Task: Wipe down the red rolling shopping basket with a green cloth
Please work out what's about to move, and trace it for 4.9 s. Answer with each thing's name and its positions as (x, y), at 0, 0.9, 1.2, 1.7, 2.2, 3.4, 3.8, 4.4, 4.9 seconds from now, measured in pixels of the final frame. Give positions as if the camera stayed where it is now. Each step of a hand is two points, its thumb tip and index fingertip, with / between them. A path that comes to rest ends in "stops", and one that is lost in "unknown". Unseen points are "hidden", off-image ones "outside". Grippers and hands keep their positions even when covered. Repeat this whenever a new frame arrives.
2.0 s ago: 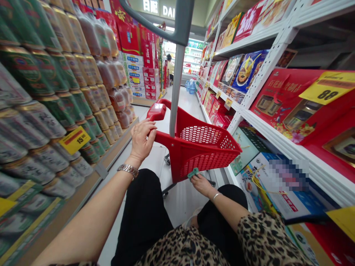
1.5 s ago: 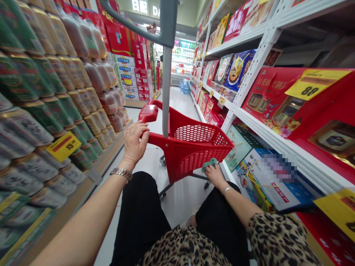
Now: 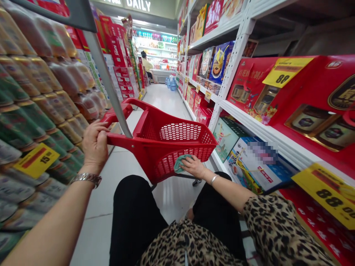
red rolling shopping basket: (169, 143) (172, 143) (171, 142) (170, 141) (171, 141) (171, 141) (171, 141) (167, 141) (160, 140)
green cloth: (183, 163) (207, 154) (215, 151) (189, 154) (179, 158) (187, 161) (172, 165) (196, 155) (168, 157)
left hand: (103, 132)/(107, 134) (112, 130)/(114, 133) (111, 130)/(115, 133) (110, 130)/(116, 133) (111, 130)/(117, 132) (112, 130)/(117, 133) (111, 131)/(116, 133) (106, 128)/(109, 130) (96, 127)/(99, 126)

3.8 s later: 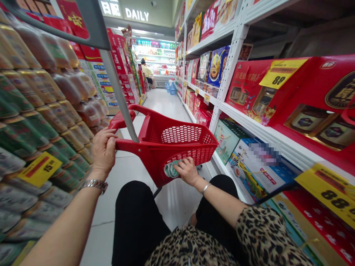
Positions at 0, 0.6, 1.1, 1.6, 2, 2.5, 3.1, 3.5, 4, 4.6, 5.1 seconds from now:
red rolling shopping basket: (171, 146) (168, 146) (161, 144) (160, 139) (154, 137) (160, 138) (159, 138) (161, 140) (162, 140) (166, 134) (173, 132)
green cloth: (172, 169) (197, 158) (168, 161) (186, 155) (174, 161) (174, 156) (181, 165) (163, 169) (179, 171) (176, 159) (180, 160)
left hand: (112, 137)/(116, 139) (106, 135)/(109, 137) (97, 134)/(100, 133) (143, 147)/(145, 138) (169, 141)/(170, 144) (162, 144)/(166, 149) (160, 143)/(160, 149) (161, 146)/(160, 151) (161, 145)/(159, 152) (162, 142)/(156, 140) (167, 143)/(155, 136)
right hand: (178, 168)/(173, 167) (203, 163)/(200, 156) (177, 165)/(172, 159) (190, 159)/(186, 156) (177, 161)/(173, 157) (177, 157)/(174, 155) (184, 167)/(180, 164) (164, 170)/(163, 171) (182, 174)/(177, 169) (179, 162)/(176, 162) (186, 163)/(180, 162)

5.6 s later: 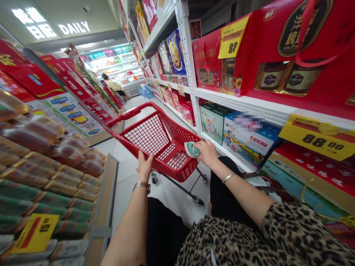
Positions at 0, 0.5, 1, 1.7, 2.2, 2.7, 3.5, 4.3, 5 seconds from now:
red rolling shopping basket: (162, 145) (162, 147) (161, 149) (160, 149) (161, 150) stops
green cloth: (192, 149) (188, 152) (174, 176) (172, 186) (178, 187) (174, 194) (169, 194) (166, 188) (175, 175)
left hand: (152, 154)/(142, 147) (164, 163)/(149, 157) (155, 165)/(144, 156) (153, 168)/(143, 158) (152, 168)/(142, 158) (151, 170)/(142, 159) (152, 172)/(143, 162) stops
right hand: (199, 151)/(192, 149) (195, 155)/(188, 153) (180, 179)/(173, 180) (177, 185)/(173, 186) (186, 184)/(179, 186) (179, 191)/(174, 192) (177, 191)/(169, 194) (177, 186)/(168, 188) (183, 176)/(175, 176)

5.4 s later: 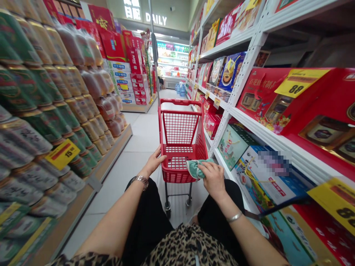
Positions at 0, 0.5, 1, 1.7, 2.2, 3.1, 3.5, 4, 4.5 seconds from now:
red rolling shopping basket: (183, 146) (181, 149) (180, 146) (181, 147) (184, 147) (189, 150) (191, 149) stops
green cloth: (197, 168) (194, 173) (197, 168) (198, 154) (198, 163) (207, 155) (192, 181) (158, 192) (160, 178)
left hand: (167, 155)/(165, 143) (166, 171)/(160, 160) (163, 164)/(161, 155) (159, 161)/(158, 152) (161, 160)/(160, 151) (162, 156)/(163, 149) (158, 154)/(161, 149) stops
right hand: (206, 172)/(197, 167) (204, 178)/(193, 172) (208, 170)/(196, 166) (206, 155)/(197, 152) (207, 168)/(197, 161) (215, 159)/(206, 153) (200, 185)/(191, 182) (160, 188)/(158, 183) (156, 181)/(155, 178)

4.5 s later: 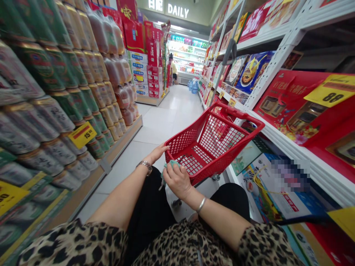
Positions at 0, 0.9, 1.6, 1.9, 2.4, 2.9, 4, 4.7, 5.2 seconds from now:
red rolling shopping basket: (204, 148) (205, 146) (205, 146) (205, 144) (209, 144) (212, 145) hidden hidden hidden
green cloth: (169, 170) (181, 184) (167, 171) (167, 168) (191, 180) (175, 171) (184, 168) (195, 161) (193, 156)
left hand: (171, 146)/(173, 142) (178, 188)/(181, 183) (164, 151)/(164, 147) (171, 144)/(171, 137) (174, 144)/(175, 137) (175, 142)/(176, 136) unknown
right hand: (165, 171)/(164, 169) (193, 182)/(185, 174) (169, 176)/(163, 172) (166, 171)/(164, 167) (198, 181)/(192, 175) (173, 176)/(171, 175) (182, 172)/(179, 171) (193, 165)/(191, 163) (194, 158)/(190, 155)

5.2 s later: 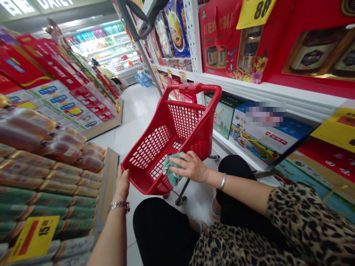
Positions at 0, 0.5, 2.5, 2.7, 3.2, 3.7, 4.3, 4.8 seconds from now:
red rolling shopping basket: hidden (167, 149) (169, 155) (170, 155) (171, 158) (174, 156) (174, 156) (170, 157)
green cloth: (173, 168) (194, 134) (180, 162) (180, 166) (180, 169) (172, 184) (168, 195) (176, 175)
right hand: (175, 170)/(170, 170) (197, 130)/(191, 130) (189, 165)/(179, 163) (189, 168)/(178, 167) (190, 171)/(178, 169) (179, 184)/(170, 185) (170, 196)/(165, 198) (184, 174)/(173, 175)

